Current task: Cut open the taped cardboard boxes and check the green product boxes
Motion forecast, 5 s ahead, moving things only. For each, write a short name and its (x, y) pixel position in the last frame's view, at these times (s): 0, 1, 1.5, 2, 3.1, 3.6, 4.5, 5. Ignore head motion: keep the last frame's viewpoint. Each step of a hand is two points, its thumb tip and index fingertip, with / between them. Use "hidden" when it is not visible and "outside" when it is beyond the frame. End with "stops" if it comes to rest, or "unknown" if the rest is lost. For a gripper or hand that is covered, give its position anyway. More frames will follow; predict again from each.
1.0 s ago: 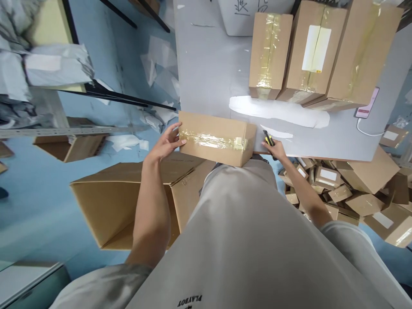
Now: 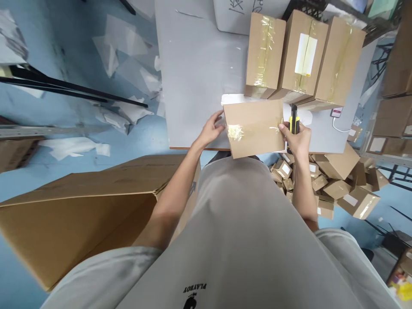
taped brown cardboard box: (254, 128) (249, 127) (251, 130) (252, 129) (248, 127) (250, 128) (238, 129) (223, 127)
yellow and black utility knife: (294, 121) (233, 143) (234, 150) (252, 157) (276, 144) (277, 145) (280, 141) (270, 133)
right hand: (279, 123)/(282, 126) (230, 149)/(239, 134) (233, 157)/(238, 149) (251, 163)/(254, 151) (277, 150)/(276, 139) (278, 154)/(279, 143) (273, 136)/(270, 143) (259, 128)/(262, 133)

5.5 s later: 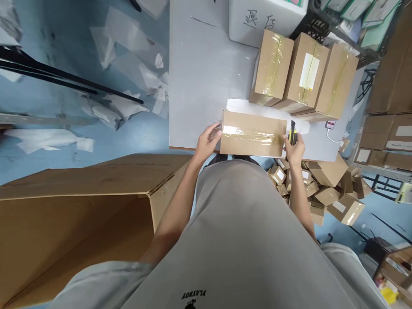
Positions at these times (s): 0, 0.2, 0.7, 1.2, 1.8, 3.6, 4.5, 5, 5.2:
yellow and black utility knife: (292, 134) (263, 134) (228, 136) (225, 133) (278, 138) (293, 134) (228, 143) (224, 152) (229, 160)
left hand: (223, 133)/(223, 124) (229, 140)/(227, 126) (228, 144)/(230, 129) (228, 144)/(229, 128) (228, 140)/(225, 125) unknown
right hand: (284, 134)/(286, 136) (265, 137)/(264, 132) (242, 140)/(237, 137) (241, 136)/(236, 134) (285, 138)/(278, 139) (279, 131)/(282, 135) (236, 152)/(237, 137) (233, 165)/(236, 153) (237, 171)/(240, 157)

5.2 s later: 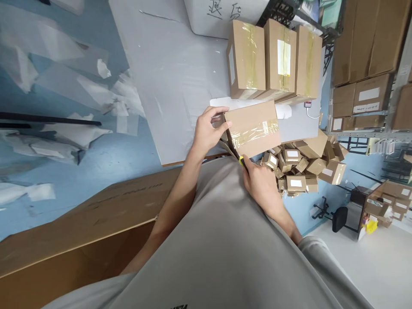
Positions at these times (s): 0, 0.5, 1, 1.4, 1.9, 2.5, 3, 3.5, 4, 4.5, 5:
taped brown cardboard box: (252, 130) (247, 128) (248, 124) (248, 123) (250, 124) (236, 128) (215, 128) (226, 128) (261, 127) (253, 120) (234, 122)
yellow and black utility knife: (242, 160) (281, 138) (279, 132) (278, 130) (277, 142) (273, 128) (272, 134) stops
left hand: (233, 121)/(228, 110) (225, 110)/(223, 100) (272, 126)/(274, 122) (271, 128)/(273, 124) (274, 125)/(273, 122) (225, 120)/(206, 115) (190, 119)/(175, 124) (193, 117)/(184, 123) (217, 111)/(219, 115) (223, 118)/(222, 124) (206, 122)/(197, 117)
right hand: (247, 168)/(244, 155) (279, 141)/(278, 133) (278, 136)/(274, 127) (278, 136)/(274, 126) (280, 152)/(275, 141) (271, 132)/(274, 125) (252, 122)/(249, 127) (265, 124)/(259, 122) (287, 122)/(282, 117) (285, 120)/(280, 118) unknown

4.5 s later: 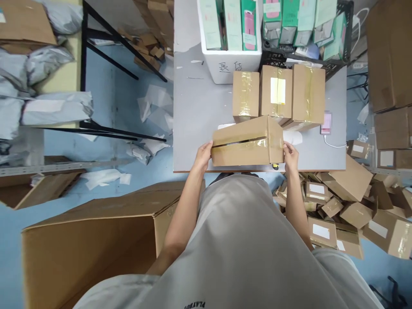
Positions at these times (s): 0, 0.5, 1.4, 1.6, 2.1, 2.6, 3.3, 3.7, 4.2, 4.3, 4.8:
taped brown cardboard box: (248, 142) (228, 144) (223, 149) (223, 155) (226, 144) (224, 147) (225, 149) (220, 154) stops
translucent plastic packing piece: hidden hidden hidden hidden hidden hidden (205, 137) (205, 137) (205, 137) (203, 133) (183, 115)
left hand: (214, 139)/(217, 144) (199, 142)/(195, 138) (193, 169)/(190, 159) (198, 178)/(191, 164) (211, 166)/(190, 150) (221, 156)/(227, 159) (197, 150)/(196, 145) (212, 151)/(207, 138) (212, 153)/(207, 140) (216, 156)/(205, 137) (198, 147)/(202, 131)

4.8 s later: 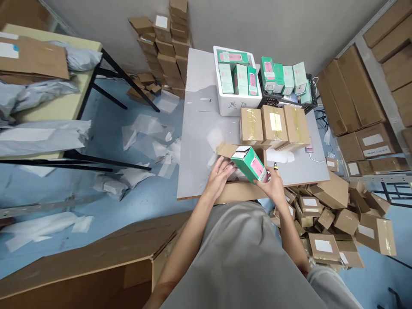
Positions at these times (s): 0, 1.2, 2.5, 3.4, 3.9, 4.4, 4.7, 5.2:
green product box with pink picture: (250, 164) (269, 167) (277, 160) (302, 155) (311, 160) (309, 152) (302, 154) (294, 151)
translucent plastic packing piece: (215, 140) (231, 139) (247, 156) hidden hidden hidden hidden hidden
left hand: (230, 164)/(227, 152) (225, 141)/(227, 129) (242, 162)/(241, 154) (292, 154)/(290, 150) (299, 164)/(298, 151) (278, 163)/(273, 158) (276, 167)/(269, 162) (276, 168)/(260, 160)
right hand: (255, 180)/(262, 169) (267, 190)/(273, 179) (269, 183)/(274, 172) (271, 183)/(273, 170) (276, 183)/(276, 172) (291, 165)/(279, 164) (290, 164)/(274, 166) (280, 164)/(278, 156)

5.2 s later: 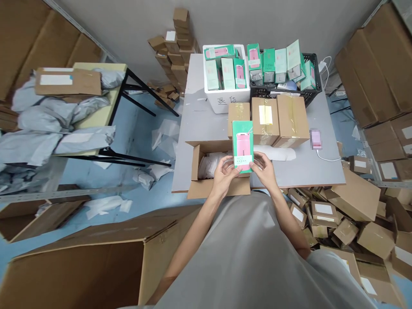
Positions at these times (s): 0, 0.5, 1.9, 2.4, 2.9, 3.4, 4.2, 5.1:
green product box with pink picture: (243, 147) (254, 148) (243, 148) (250, 153) (245, 151) (247, 152) (246, 152) (234, 168)
left hand: (242, 167)/(232, 158) (244, 169)/(237, 163) (243, 172)/(233, 161) (241, 173)/(238, 166) (245, 175)/(233, 162) (238, 173)/(238, 166) (237, 173)/(232, 161) (228, 147)/(226, 152)
right hand: (248, 162)/(252, 154) (255, 158)/(260, 149) (248, 162)/(257, 146) (252, 162)/(258, 147) (243, 163)/(256, 144) (249, 162)/(254, 146) (250, 157)/(262, 137) (230, 195)/(230, 189)

